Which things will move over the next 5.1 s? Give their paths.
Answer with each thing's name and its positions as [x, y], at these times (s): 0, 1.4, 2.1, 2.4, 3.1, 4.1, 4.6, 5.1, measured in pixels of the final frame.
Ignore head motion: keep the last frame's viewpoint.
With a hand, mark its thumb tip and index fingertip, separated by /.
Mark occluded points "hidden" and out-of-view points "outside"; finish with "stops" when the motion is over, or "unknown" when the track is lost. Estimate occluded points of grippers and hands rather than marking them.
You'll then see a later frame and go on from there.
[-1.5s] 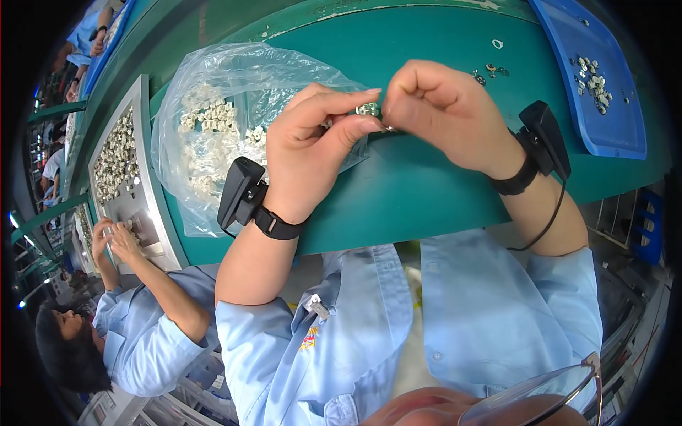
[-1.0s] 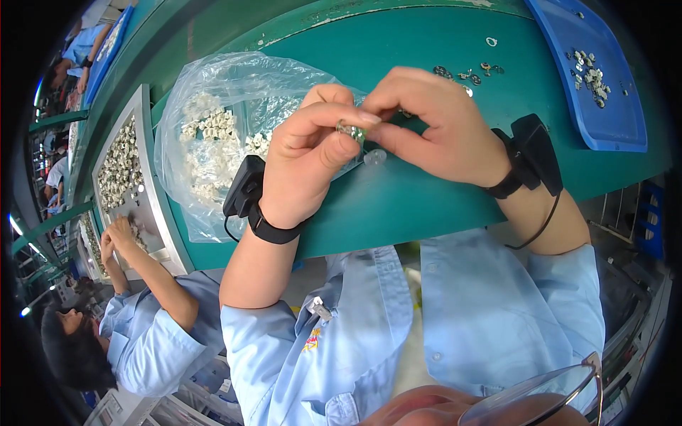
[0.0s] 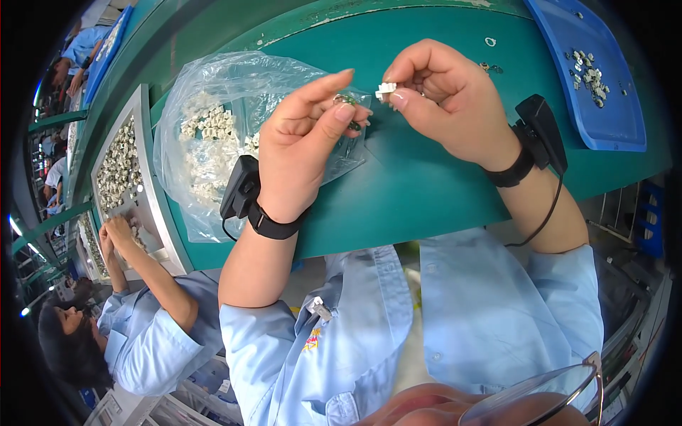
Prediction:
small white plastic connector: [387, 89] [385, 99] [389, 115] [381, 122] [362, 122] [367, 125] hidden hidden
small round circuit board with wired metal disc: [345, 101] [363, 107] [370, 116] [373, 123] [357, 125] [367, 131] hidden hidden
small white plastic connector: hidden hidden hidden hidden hidden hidden [322, 105] [335, 112]
left hand: [344, 111]/[351, 87] [361, 119]/[361, 94] [368, 130]/[366, 108] [368, 134]/[367, 118] [360, 139]/[354, 121] [350, 117]/[368, 114] [316, 116]/[305, 96] [328, 120]/[322, 111]
right hand: [397, 99]/[388, 83] [392, 106]/[370, 80] [385, 143]/[380, 101] [380, 149]/[374, 116] [383, 133]/[369, 122] [376, 138]/[365, 112] [599, 43]/[579, 21] [422, 49]/[416, 48]

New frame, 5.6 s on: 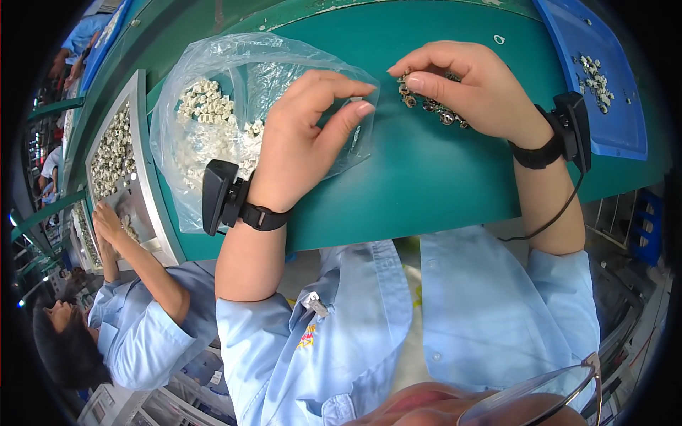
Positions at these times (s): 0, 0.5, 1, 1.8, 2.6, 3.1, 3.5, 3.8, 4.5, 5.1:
small white plastic connector: hidden hidden hidden hidden [385, 81] [387, 85] [395, 81] [400, 83] [390, 92] [381, 89]
small round circuit board with wired metal disc: [405, 78] [378, 100] [371, 94] [334, 76] [356, 86] [361, 89] [365, 93] [366, 96] [362, 95] [358, 95]
left hand: [368, 111]/[361, 94] [378, 118]/[364, 84] [370, 112]/[366, 82] [337, 91]/[336, 60] [355, 99]/[354, 72] unknown
right hand: [412, 89]/[400, 78] [395, 105]/[376, 92] [396, 107]/[383, 94] [375, 126]/[360, 112] [398, 84]/[379, 66] [398, 94]/[380, 73] [401, 98]/[381, 70] [404, 97]/[387, 74] [399, 106]/[391, 85] [396, 105]/[385, 84]

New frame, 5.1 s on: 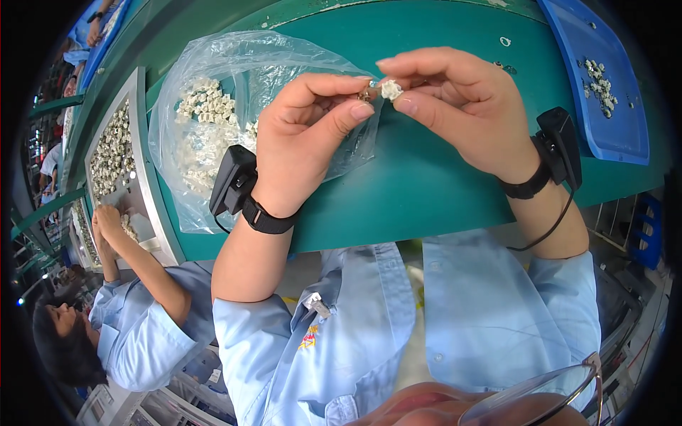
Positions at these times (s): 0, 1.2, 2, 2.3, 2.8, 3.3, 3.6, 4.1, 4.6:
small white plastic connector: [391, 89] [365, 104] [382, 120] [391, 111] [596, 45] hidden hidden hidden hidden
small round circuit board with wired metal disc: [367, 95] [362, 109] [380, 129] [390, 118] hidden hidden hidden hidden hidden
small white plastic connector: hidden hidden hidden hidden [363, 96] [369, 99] [379, 105] [389, 102] hidden
left hand: [363, 111]/[362, 83] [364, 115]/[358, 99] [364, 105]/[390, 108] [372, 110]/[388, 103] [358, 108]/[359, 83] [361, 109]/[356, 94] [373, 113]/[369, 96] [379, 119]/[384, 109] [377, 115]/[378, 97]
right hand: [406, 106]/[395, 84] [388, 121]/[373, 105] [381, 141]/[377, 101] [392, 134]/[383, 96] [593, 44]/[569, 20] [424, 52]/[414, 43] [395, 112]/[380, 91] [405, 111]/[390, 98] [399, 115]/[393, 101]

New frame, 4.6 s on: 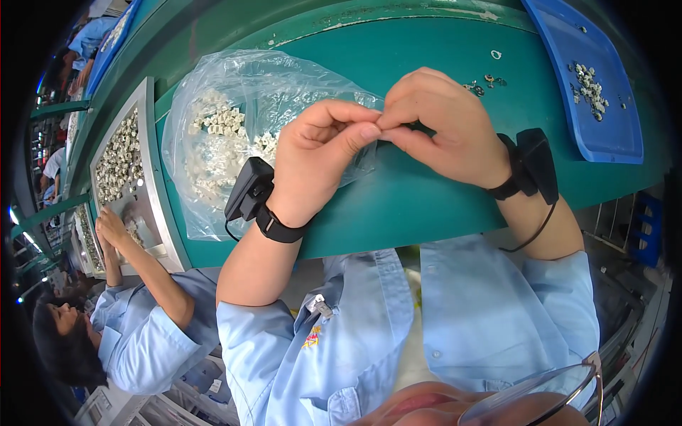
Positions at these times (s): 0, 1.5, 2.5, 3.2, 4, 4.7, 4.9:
small white plastic connector: hidden hidden [402, 115] [388, 112] [384, 112] [382, 139] [386, 131]
small round circuit board with wired metal disc: hidden [414, 128] [370, 118] [360, 107] [354, 107] [352, 127] [347, 124]
left hand: [372, 129]/[372, 113] [362, 117]/[361, 111] [370, 125]/[360, 96] [356, 120]/[357, 97] [358, 118]/[358, 94] [360, 144]/[342, 120] [359, 142]/[338, 117]
right hand: [392, 129]/[385, 116] [419, 122]/[412, 106] [402, 126]/[379, 112] [396, 123]/[378, 98] [398, 123]/[374, 98] [392, 150]/[375, 132] [397, 145]/[379, 122]

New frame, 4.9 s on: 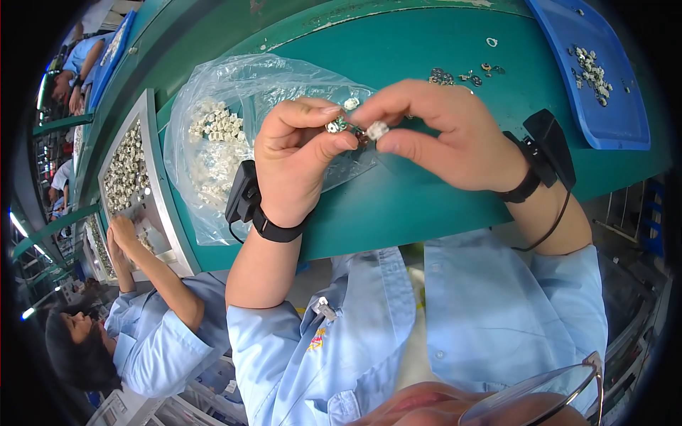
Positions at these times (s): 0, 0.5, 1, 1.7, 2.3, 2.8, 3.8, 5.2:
small white plastic connector: [377, 130] [372, 133] [374, 129] [376, 133] [375, 136] [370, 136] [378, 149] [381, 142]
small round circuit board with wired metal disc: [338, 126] [358, 134] [366, 137] [368, 136] [368, 141] [368, 141] [379, 157] [370, 145]
left hand: [352, 143]/[328, 119] [368, 152]/[355, 129] [376, 152]/[359, 130] [377, 150]/[361, 126] [381, 155]/[364, 134] [376, 144]/[362, 133] [365, 150]/[381, 137] [364, 138]/[355, 152]
right hand: [390, 143]/[369, 122] [385, 146]/[372, 125] [385, 144]/[378, 125] [385, 145]/[381, 130] [390, 146]/[381, 130] [390, 141]/[366, 129] [388, 159]/[367, 129] [393, 152]/[381, 135]

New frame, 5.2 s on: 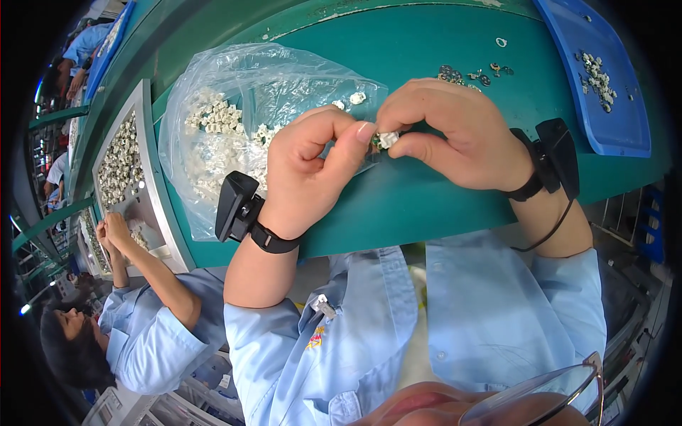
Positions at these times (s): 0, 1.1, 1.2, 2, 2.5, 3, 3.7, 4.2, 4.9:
small white plastic connector: [388, 140] [385, 133] [387, 134] outside hidden hidden hidden hidden hidden
small round circuit board with wired metal disc: [376, 142] [380, 140] [382, 139] outside hidden hidden hidden hidden hidden
small white plastic connector: [358, 98] [358, 98] [358, 98] [358, 98] [358, 98] [352, 100] [354, 102] [374, 112] hidden
small round circuit board with wired metal disc: hidden hidden hidden hidden hidden hidden hidden [396, 116] [369, 113]
left hand: [370, 134]/[360, 148] [367, 125]/[372, 135] [370, 125]/[374, 135] [332, 107]/[334, 103] unknown
right hand: [400, 150]/[389, 132] [391, 147]/[374, 115] [389, 149]/[377, 117] [543, 2]/outside [437, 54]/[428, 44] [424, 97]/[419, 79] [427, 102]/[423, 92] [408, 101]/[383, 77] [392, 117]/[367, 88]

